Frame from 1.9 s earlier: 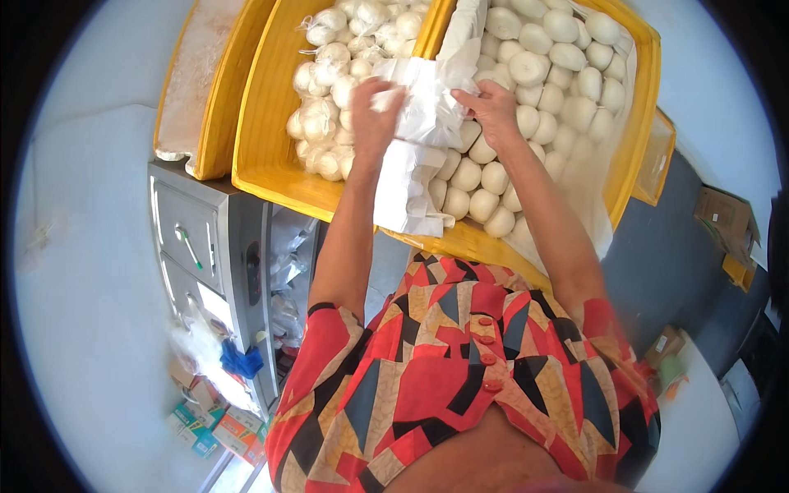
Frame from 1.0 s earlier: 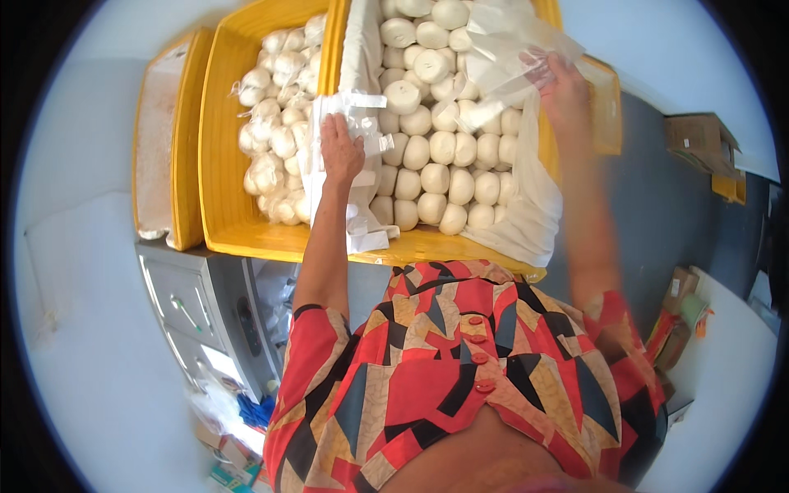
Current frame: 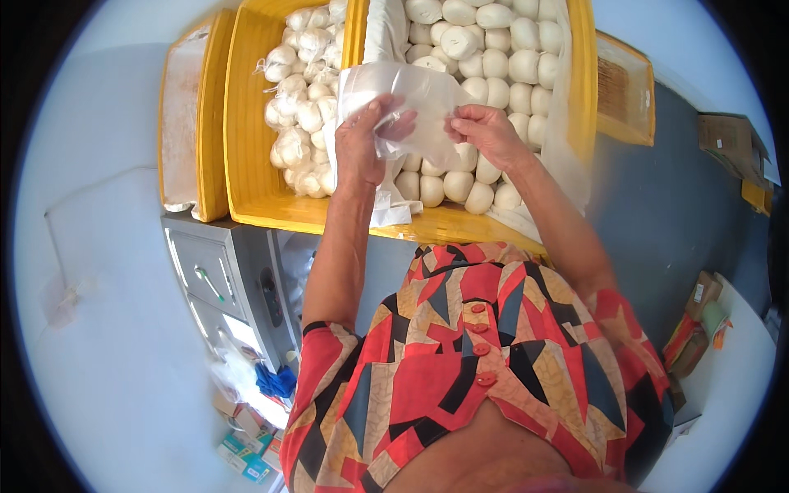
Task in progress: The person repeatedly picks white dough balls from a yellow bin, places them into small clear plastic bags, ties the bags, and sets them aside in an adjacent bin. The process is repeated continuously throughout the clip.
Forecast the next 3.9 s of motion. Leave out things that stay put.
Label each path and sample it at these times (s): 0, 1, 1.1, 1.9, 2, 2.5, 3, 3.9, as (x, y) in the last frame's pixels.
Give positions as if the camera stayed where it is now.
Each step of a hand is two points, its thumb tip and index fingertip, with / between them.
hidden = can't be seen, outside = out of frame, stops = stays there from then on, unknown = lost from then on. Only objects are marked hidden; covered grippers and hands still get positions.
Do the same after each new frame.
clear plastic bag: (407, 111) (454, 149) (454, 148) (488, 197) (487, 193) (443, 162) (404, 149) (462, 127)
handful of white dough balls: (444, 55) (444, 55) (444, 55) (458, 49) (459, 53) (490, 40) (438, 143) (461, 131)
left hand: (376, 103)/(384, 95) (442, 131)/(437, 107) (433, 132)/(430, 109) (445, 190)/(443, 176) (447, 188)/(442, 175) (412, 119)/(402, 114) (404, 120)/(396, 114) (441, 119)/(440, 125)
right hand: (456, 122)/(446, 116) (462, 134)/(472, 130) (458, 144)/(471, 138) (458, 93)/(452, 59) (457, 104)/(447, 69) (509, 38)/(506, 33) (476, 148)/(428, 113) (463, 127)/(475, 112)

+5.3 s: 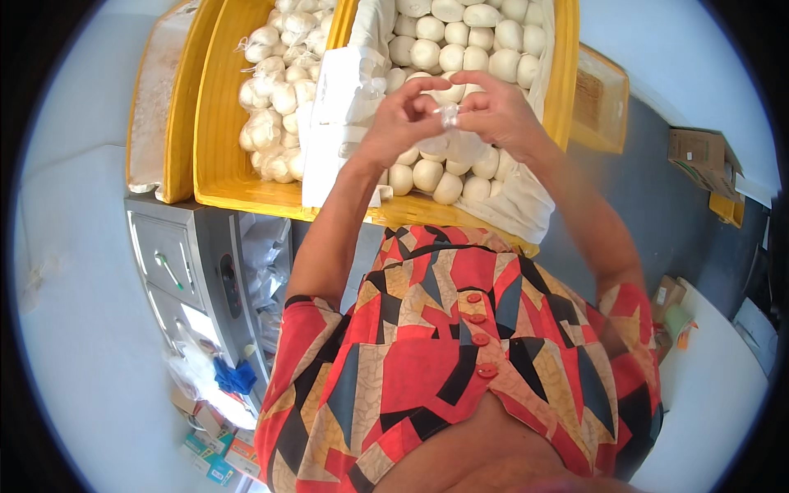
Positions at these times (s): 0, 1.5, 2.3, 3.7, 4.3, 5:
clear plastic bag: (450, 133) (264, 122) stops
handful of white dough balls: (450, 138) (264, 122) stops
clear plastic bag: hidden (364, 82) (550, 10) (441, 86) (466, 129) (454, 153)
left hand: (438, 119)/(439, 81) (324, 118)/(308, 103) (395, 91)/(375, 68) (443, 112)/(430, 114) (467, 103)/(471, 80) (414, 136)/(417, 124)
right hand: (459, 112)/(456, 85) (378, 85)/(374, 83) (549, 30)/(542, 16) (430, 124)/(447, 124) (460, 98)/(472, 104) (541, 85)/(564, 74)

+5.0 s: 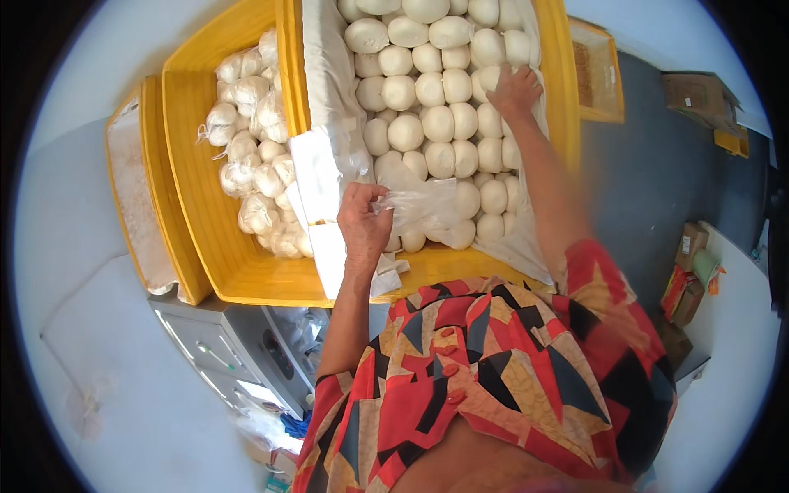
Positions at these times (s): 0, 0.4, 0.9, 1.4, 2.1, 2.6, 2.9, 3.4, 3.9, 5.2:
clear plastic bag: (422, 207) (426, 203) (417, 157) (402, 155) (419, 173) (412, 169) (410, 164) (419, 173) (421, 164) (234, 208)
handful of white dough balls: (493, 79) (482, 111) (480, 121) (455, 170) (425, 176) (419, 168) (411, 168) (420, 181) (421, 164) (234, 208)
white cloth liner: (526, 222) (526, 222) (526, 222) (526, 222) (526, 222) (526, 222) (526, 222) (526, 222) (526, 222) (500, 144)
left hand: (384, 203)/(382, 193) (381, 188)/(376, 180) (363, 158)/(358, 158) (373, 148)/(365, 146) (392, 183)/(392, 170) (366, 164)/(375, 176) (373, 174)/(385, 159) (412, 199)/(421, 167) (374, 184)/(378, 185) (305, 207)/(287, 189)
right hand: (488, 93)/(506, 73) (483, 136)/(482, 108) (479, 140)/(480, 116) (483, 198)/(451, 146) (422, 176)/(430, 170) (456, 174)/(456, 173) (407, 165)/(409, 145) (398, 191)/(391, 156) (454, 161)/(451, 152) (503, 105)/(503, 100)

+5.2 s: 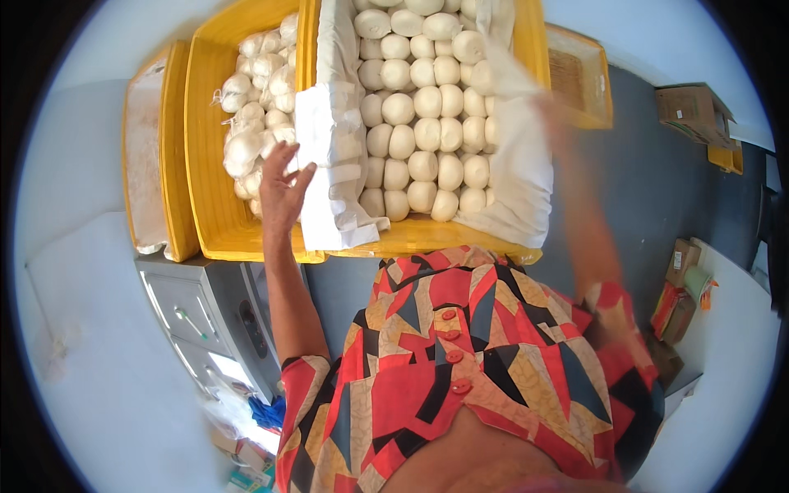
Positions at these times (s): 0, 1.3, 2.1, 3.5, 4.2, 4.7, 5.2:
clear plastic bag: hidden (313, 131) (314, 106) (500, 38) (429, 99) (401, 121) (449, 116)
white cloth liner: (520, 142) (545, 130) stops
left hand: (312, 166)/(297, 145) (327, 192)/(322, 184) (302, 109)/(302, 111) (348, 130)/(328, 105) (394, 102)/(407, 97) (351, 108)/(340, 98) (384, 131)/(378, 130)
right hand: (528, 105)/(529, 101) (315, 121)/(315, 116) (328, 121)/(332, 105) (548, 35)/(535, 30) (473, 129)/(466, 123) (444, 122)/(442, 122) (511, 88)/(516, 90)

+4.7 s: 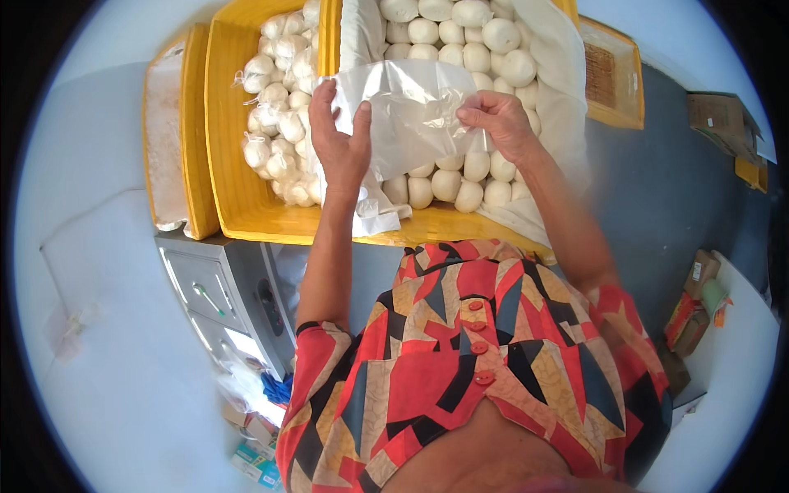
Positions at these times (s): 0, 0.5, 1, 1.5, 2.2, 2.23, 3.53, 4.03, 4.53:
clear plastic bag: (413, 113) (465, 109) (453, 143) (428, 138) (411, 107) (412, 107) (443, 145) (449, 136) (455, 130)
handful of white dough balls: (517, 68) (517, 68) (517, 68) (520, 48) (508, 71) (502, 89) (454, 157) (448, 151) (454, 134)
left hand: (360, 100)/(349, 90) (398, 122)/(392, 121) (411, 123)/(405, 105) (383, 125)/(378, 112) (358, 75)/(357, 70) (363, 76)/(362, 70) (387, 110)/(399, 125) (420, 129)/(431, 102) (398, 126)/(398, 144)
right hand: (459, 114)/(458, 115) (531, 80)/(536, 83) (504, 108)/(510, 100) (534, 81)/(524, 58) (541, 77)/(511, 60) (537, 93)/(501, 69) (491, 170)/(490, 167) (446, 126)/(445, 104) (477, 120)/(475, 105)

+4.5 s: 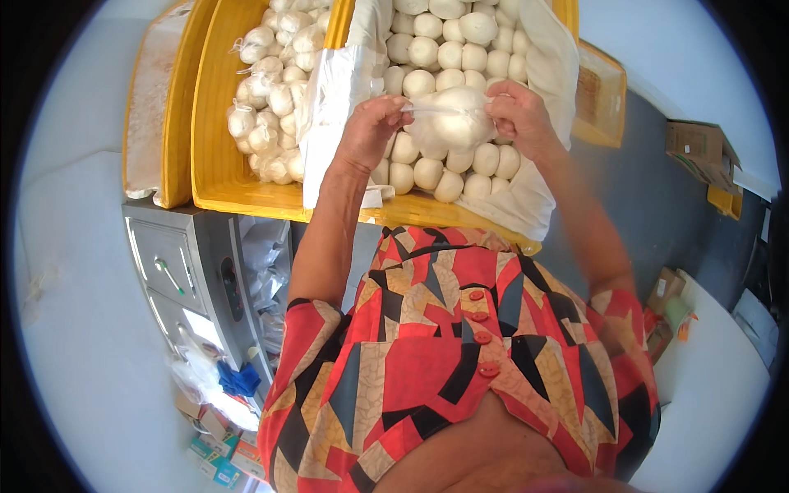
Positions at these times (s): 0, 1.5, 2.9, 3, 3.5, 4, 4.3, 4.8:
clear plastic bag: (451, 120) (453, 156) (288, 89) stops
handful of white dough balls: (454, 121) (445, 179) (288, 89) stops
clear plastic bag: hidden (329, 91) (329, 91) (329, 91) (483, 46) (536, 86) (477, 70) (403, 88)
left hand: (403, 103)/(401, 120) (446, 153)/(450, 127) (326, 96)/(326, 104) (334, 86)/(333, 92) (396, 94)/(397, 70) (450, 91)/(440, 78) (447, 68)/(459, 71) (363, 75)/(380, 75)
right hand: (480, 109)/(479, 96) (454, 142)/(444, 116) (401, 126)/(407, 121) (398, 110)/(403, 101) (522, 59)/(507, 49) (554, 80)/(539, 62) (462, 130)/(456, 99) (455, 86)/(438, 89)

